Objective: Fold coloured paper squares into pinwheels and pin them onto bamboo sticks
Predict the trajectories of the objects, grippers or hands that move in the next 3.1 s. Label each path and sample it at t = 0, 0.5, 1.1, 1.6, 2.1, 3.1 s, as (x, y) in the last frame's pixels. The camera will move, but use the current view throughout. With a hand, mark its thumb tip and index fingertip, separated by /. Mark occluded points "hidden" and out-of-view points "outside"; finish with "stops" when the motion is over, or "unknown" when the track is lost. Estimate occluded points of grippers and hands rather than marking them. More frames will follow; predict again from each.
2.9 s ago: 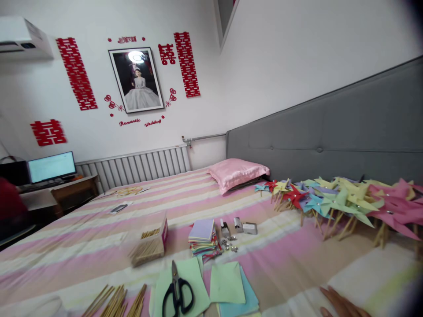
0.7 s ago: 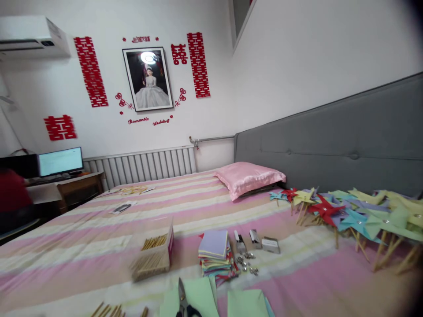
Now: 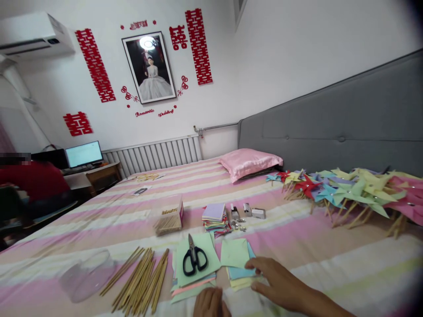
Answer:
light green paper square with diagonal cuts: (235, 253) (236, 254) (235, 253) (236, 255) (236, 246) (234, 279)
right hand: (257, 284)/(246, 269) (244, 273)/(238, 252) (242, 263)/(242, 264) (248, 243)/(247, 250) (246, 237)/(242, 244) (250, 267)/(239, 251)

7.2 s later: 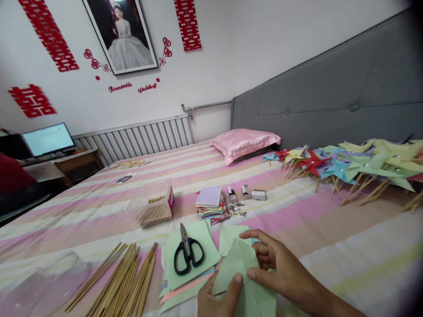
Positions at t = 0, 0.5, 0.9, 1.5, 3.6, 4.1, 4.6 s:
light green paper square with diagonal cuts: (243, 274) (244, 275) (244, 275) (238, 273) (233, 272) (235, 272) (236, 271)
right hand: (249, 271)/(242, 239) (250, 273)/(241, 239) (248, 274)/(241, 239) (249, 264)/(243, 237) (239, 274)/(251, 279) (240, 267)/(252, 278) (241, 269)/(255, 279)

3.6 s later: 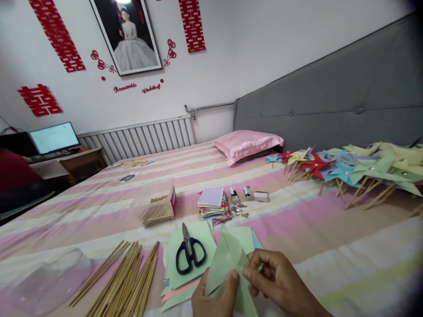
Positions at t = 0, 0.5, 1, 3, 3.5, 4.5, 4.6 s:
light green paper square with diagonal cuts: (236, 271) (238, 272) (239, 271) (243, 280) (228, 277) (227, 274) (227, 273)
right hand: (243, 273)/(254, 280) (244, 266)/(255, 278) (245, 269)/(259, 279) (250, 273)/(245, 243) (252, 264)/(250, 238) (240, 293)/(236, 294) (239, 289)/(237, 292)

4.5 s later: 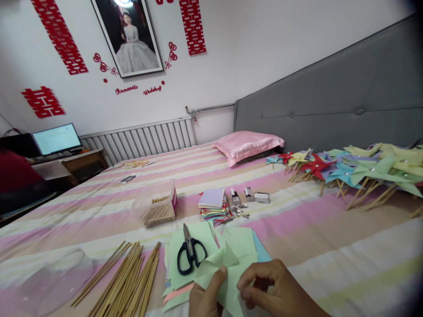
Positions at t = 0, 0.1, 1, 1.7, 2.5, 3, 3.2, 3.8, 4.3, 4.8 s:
light green paper square with diagonal cuts: (228, 274) (229, 273) (235, 270) (236, 271) (243, 272) (248, 284) (247, 286) (231, 278) (223, 274) (227, 272)
left hand: (230, 266)/(227, 266) (231, 267)/(229, 269) (239, 269)/(237, 279) (236, 269)/(234, 274) (244, 270)/(241, 263) (250, 282)/(249, 287) (252, 285)/(247, 295) (233, 271)/(231, 279) (225, 266)/(220, 270) (228, 266)/(225, 275)
right hand: (241, 293)/(237, 294) (240, 289)/(239, 292) (242, 274)/(250, 281) (241, 275)/(249, 279) (250, 265)/(250, 240) (251, 284)/(244, 247) (250, 286)/(242, 247) (251, 265)/(250, 234) (241, 303)/(225, 290) (233, 289)/(235, 298)

